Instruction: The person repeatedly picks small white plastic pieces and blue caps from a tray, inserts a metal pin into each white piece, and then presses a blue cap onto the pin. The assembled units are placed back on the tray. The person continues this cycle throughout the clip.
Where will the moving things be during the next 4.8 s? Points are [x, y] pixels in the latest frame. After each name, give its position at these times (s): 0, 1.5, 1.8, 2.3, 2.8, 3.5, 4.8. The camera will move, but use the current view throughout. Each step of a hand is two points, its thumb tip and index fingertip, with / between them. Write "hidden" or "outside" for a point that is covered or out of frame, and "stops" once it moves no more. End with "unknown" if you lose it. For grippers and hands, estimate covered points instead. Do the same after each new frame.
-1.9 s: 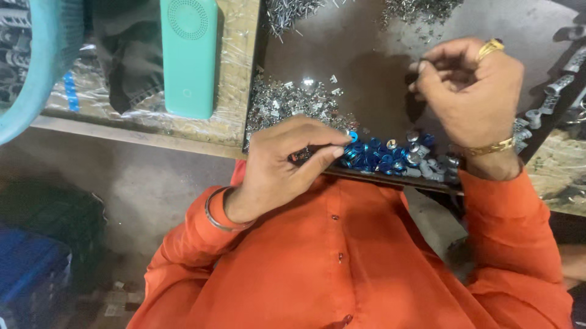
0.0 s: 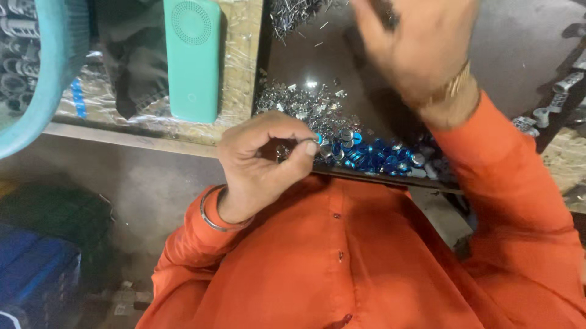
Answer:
grey slotted plastic cylinder: [577, 30] [577, 30] [497, 81] [386, 151] [399, 141] [389, 164] [330, 139]
small metal shutter piece: [316, 143] [349, 171] [336, 171] [385, 169] [387, 165] [378, 169] hidden
left hand: [310, 142]/[305, 143] [346, 172]/[345, 166] [335, 168]/[332, 166] [380, 168]/[379, 164] [383, 168]/[382, 160] [374, 173]/[367, 168] [331, 140]/[334, 129]
right hand: [343, 26]/[338, 11] [356, 175]/[363, 160] [584, 48]/[584, 39] [397, 149]/[402, 139] [406, 151]/[414, 133] [397, 177]/[404, 167] [411, 129]/[409, 129]

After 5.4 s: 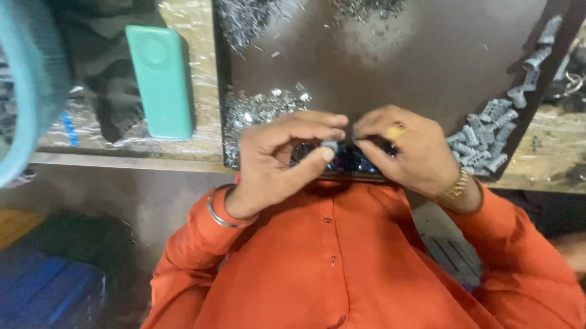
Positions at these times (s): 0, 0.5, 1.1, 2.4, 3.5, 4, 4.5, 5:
blue metal cap: hidden [364, 158] [357, 185] hidden hidden hidden hidden hidden
small metal shutter piece: hidden hidden hidden hidden hidden [307, 153] [329, 161] [312, 148]
bunch of black-headed keys: [574, 82] [574, 82] [559, 141] [581, 186] [549, 149] stops
left hand: [323, 153]/[329, 137] [357, 161]/[367, 146] [355, 188]/[370, 173] [455, 222]/[466, 154] [312, 155]/[308, 145] [302, 150]/[305, 137] [321, 159]/[325, 156] [303, 154]/[301, 152]
right hand: [372, 146]/[370, 134] [380, 168]/[384, 162] [551, 151]/[571, 151] outside [358, 57]/[360, 48] [328, 124]/[327, 114] [348, 155]/[347, 150] [280, 33]/[274, 14]

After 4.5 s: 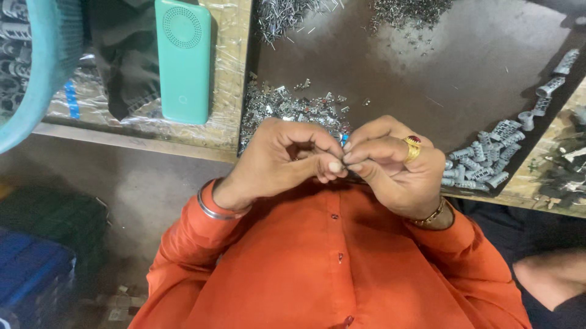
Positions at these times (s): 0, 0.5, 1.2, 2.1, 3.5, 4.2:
small metal shutter piece: [342, 163] [328, 149] [328, 144] [317, 140] [340, 154] [333, 170]
left hand: [337, 160]/[341, 158] [318, 153]/[316, 151] [322, 143]/[316, 140] [312, 140]/[311, 135] [335, 157]/[336, 153] [330, 170]/[328, 166]
right hand: [361, 158]/[361, 154] [315, 27]/[315, 7] [328, 74]/[308, 73] [323, 38]/[320, 34] [354, 159]/[357, 156] [548, 92]/[575, 69]

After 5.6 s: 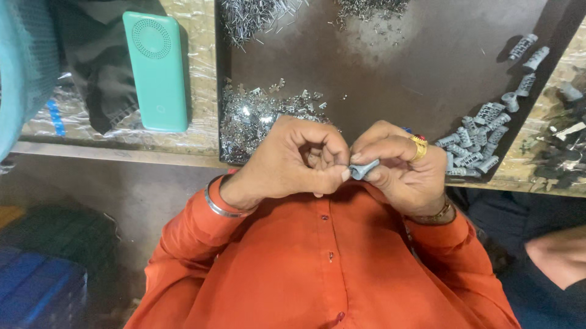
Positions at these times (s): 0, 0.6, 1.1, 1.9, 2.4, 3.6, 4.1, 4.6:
grey slotted plastic cylinder: [363, 169] [343, 149] [303, 142] hidden hidden hidden hidden hidden
blue metal cap: hidden hidden hidden [349, 171] [370, 188] hidden hidden hidden
bunch of black-headed keys: hidden hidden hidden outside outside [513, 219] [549, 144] [549, 144]
left hand: [345, 175]/[337, 172] [339, 152]/[337, 136] [305, 147]/[308, 129] [346, 180]/[353, 159] [358, 190]/[372, 176] [452, 237]/[486, 165] [316, 155]/[303, 127] [298, 147]/[287, 124]
right hand: [373, 173]/[362, 159] [331, 139]/[342, 140] [339, 134]/[334, 124] [362, 175]/[378, 164] [584, 139]/outside [533, 215]/[542, 217] outside [320, 142]/[316, 137]

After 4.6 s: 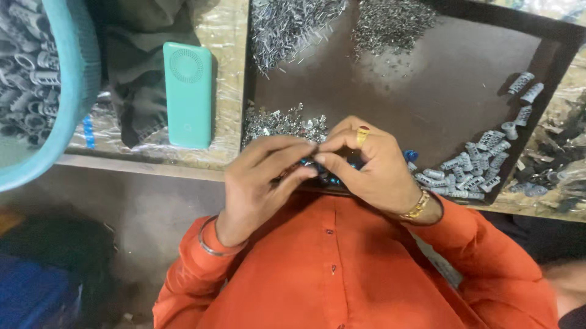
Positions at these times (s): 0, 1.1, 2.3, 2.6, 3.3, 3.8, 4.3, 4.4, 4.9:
small metal shutter piece: hidden [346, 182] [307, 164] [313, 151] [336, 167] [345, 174] [343, 181] [343, 183] [331, 186]
left hand: [313, 166]/[305, 145] [338, 183]/[341, 179] [308, 165]/[306, 161] [313, 155]/[308, 152] [330, 168]/[326, 163] [338, 175]/[332, 172] [338, 183]/[332, 179] [337, 185]/[334, 180] [331, 189]/[329, 185]
right hand: [331, 162]/[328, 157] [356, 173]/[362, 173] [312, 42]/[313, 40] [304, 119]/[303, 114] [345, 167]/[349, 161] [355, 174]/[358, 168] [358, 188]/[367, 173] [355, 192]/[363, 173] [511, 95]/[514, 93]

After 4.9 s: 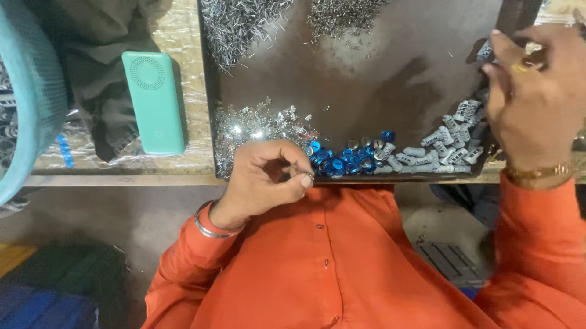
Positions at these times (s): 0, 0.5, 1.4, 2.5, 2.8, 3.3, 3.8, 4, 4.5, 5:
grey slotted plastic cylinder: [486, 50] [375, 124] [348, 172] [335, 148] [346, 152] hidden hidden hidden hidden hidden
blue metal cap: hidden hidden hidden [361, 155] [355, 159] [359, 188] [388, 189] [428, 202] [442, 212] hidden
small metal shutter piece: [310, 176] [339, 168] hidden hidden hidden hidden hidden hidden hidden hidden
bunch of black-headed keys: hidden hidden hidden hidden hidden hidden [543, 144] [567, 200] [474, 235] [454, 227]
left hand: [312, 179]/[308, 176] [336, 172]/[331, 168] [334, 169]/[326, 167] [334, 153]/[339, 137] [339, 156]/[346, 141] [357, 192]/[365, 175] [389, 197]/[398, 179] [426, 210]/[437, 189] [440, 224]/[448, 202] [444, 228]/[460, 184]
right hand: [481, 63]/[484, 59] [363, 141]/[367, 130] [348, 174]/[344, 160] [375, 159]/[377, 143] [368, 164]/[371, 152] [478, 121]/[496, 118] outside [576, 205]/[584, 198] [448, 223]/[456, 208] [439, 203]/[459, 204]

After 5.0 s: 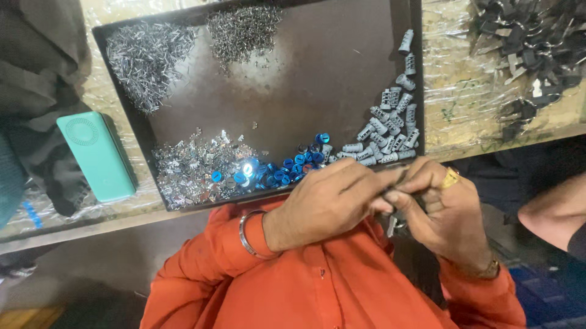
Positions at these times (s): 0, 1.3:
bunch of black-headed keys: [403, 212] [432, 113]
left hand: [392, 215]/[394, 169] [238, 171]/[229, 163]
right hand: [386, 191]/[403, 188] [255, 147]/[249, 139]

